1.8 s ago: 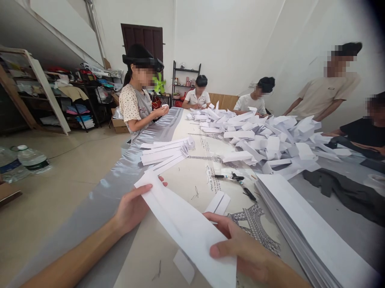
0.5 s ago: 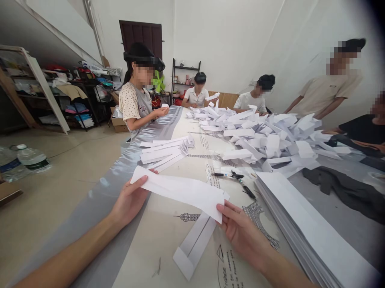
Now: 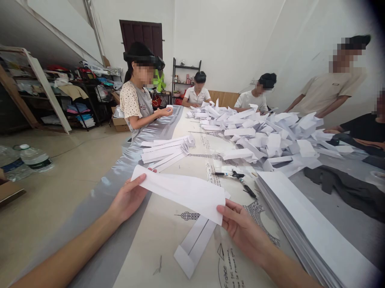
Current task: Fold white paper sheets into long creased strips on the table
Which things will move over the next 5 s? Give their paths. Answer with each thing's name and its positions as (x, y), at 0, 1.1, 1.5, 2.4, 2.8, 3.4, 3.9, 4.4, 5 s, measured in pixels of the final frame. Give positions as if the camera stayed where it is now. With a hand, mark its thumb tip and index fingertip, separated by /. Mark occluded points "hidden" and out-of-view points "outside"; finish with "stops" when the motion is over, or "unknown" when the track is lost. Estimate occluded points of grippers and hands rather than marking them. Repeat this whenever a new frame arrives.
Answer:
white paper sheet: (180, 192) (184, 196) (198, 192) (200, 187) (200, 191) (199, 190) (198, 189) (199, 187) (203, 187)
left hand: (147, 174)/(149, 172) (151, 177)/(155, 176) (161, 184)/(157, 175) (198, 227)/(192, 217) (198, 222)/(196, 227) (196, 219)/(195, 226) (197, 220)/(194, 226) (198, 219)/(192, 227) (193, 213)/(193, 221)
right hand: (217, 205)/(208, 196) (221, 204)/(211, 193) (232, 190)/(228, 182) (201, 210)/(201, 205) (202, 209)/(202, 202) (198, 220)/(200, 205) (199, 219)/(200, 205) (197, 221)/(199, 210) (201, 214)/(203, 208)

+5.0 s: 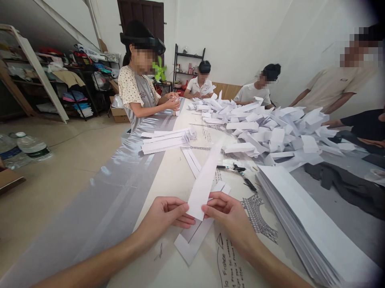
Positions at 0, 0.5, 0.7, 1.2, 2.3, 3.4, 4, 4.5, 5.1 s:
white paper sheet: (205, 178) (207, 178) (208, 178) (209, 178) (214, 173) (210, 175) (208, 176) stops
left hand: (195, 204)/(194, 212) (194, 205)/(192, 214) (194, 205)/(190, 215) (192, 204)/(188, 217) (188, 209)/(185, 218) (191, 207)/(185, 217) (190, 206)/(181, 222) (190, 205)/(182, 219) (191, 207)/(177, 220)

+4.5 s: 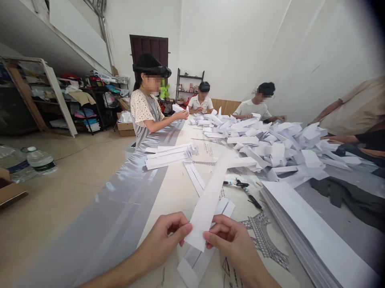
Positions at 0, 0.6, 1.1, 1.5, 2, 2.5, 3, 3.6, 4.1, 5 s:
left hand: (194, 224)/(185, 240) (194, 227)/(180, 241) (194, 231)/(180, 242) (196, 237)/(180, 245) (194, 230)/(180, 243) (193, 228)/(183, 242) (192, 229)/(183, 242) (192, 231)/(180, 245) (193, 233)/(182, 246) (195, 233)/(184, 245)
right hand: (206, 231)/(207, 226) (205, 230)/(209, 223) (206, 229)/(209, 222) (206, 229)/(210, 221) (205, 232)/(209, 221) (206, 232)/(210, 222) stops

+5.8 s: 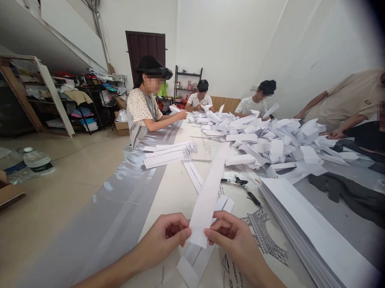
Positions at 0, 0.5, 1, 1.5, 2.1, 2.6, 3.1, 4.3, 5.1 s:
left hand: (194, 228)/(186, 239) (195, 231)/(185, 242) (195, 232)/(184, 242) (196, 232)/(184, 242) (194, 228)/(180, 242) (196, 238)/(184, 249) (196, 240)/(184, 249) (194, 229)/(179, 250) (194, 235)/(183, 253)

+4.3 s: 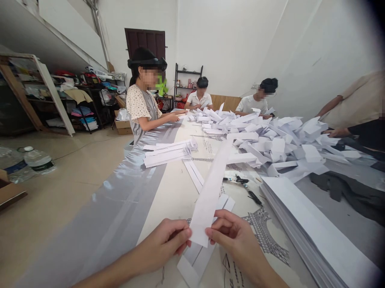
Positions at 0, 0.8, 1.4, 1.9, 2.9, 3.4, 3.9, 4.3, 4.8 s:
white paper sheet: (211, 190) (209, 191) (213, 188) (227, 182) (230, 180) (217, 186) (215, 191) (205, 185) (217, 213)
folded white paper strip: (206, 238) (206, 238) (206, 238) (206, 238) (206, 238) (206, 238) (206, 238) (206, 243) (206, 254)
folded white paper strip: (194, 175) (194, 175) (194, 175) (198, 176) (176, 170) (170, 167) stops
left hand: (194, 228)/(179, 249) (194, 235)/(184, 252) (196, 228)/(183, 247) (201, 207)/(208, 196) (164, 189)/(168, 189) (189, 204)/(188, 216) (202, 214)/(198, 230) (183, 199)/(171, 215) (190, 221)/(184, 235)
right hand: (206, 228)/(210, 218) (207, 227)/(209, 218) (208, 226)/(210, 217) (220, 210)/(222, 206) (222, 210)/(225, 205) (212, 216)/(216, 211) (210, 219)/(212, 211) (214, 248)/(202, 232) (218, 225)/(204, 226)

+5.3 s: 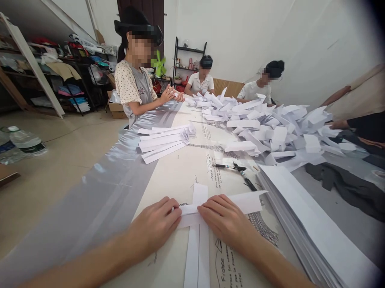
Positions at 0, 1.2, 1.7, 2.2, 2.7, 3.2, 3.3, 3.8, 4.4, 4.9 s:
white paper sheet: (217, 208) (206, 198) (206, 203) (212, 207) (210, 205) stops
left hand: (179, 213)/(181, 218) (169, 199)/(173, 201) (166, 214)/(174, 214) (173, 214)/(170, 222) (173, 211)/(164, 221) (172, 212)/(168, 217) (172, 210)/(168, 217) (171, 211)/(166, 219) (175, 229)/(184, 220) (175, 229)/(184, 218)
right hand: (207, 211)/(200, 216) (239, 199)/(231, 199) (227, 213)/(221, 216) (221, 221)/(222, 231) (201, 213)/(214, 221) (200, 212)/(215, 217) stops

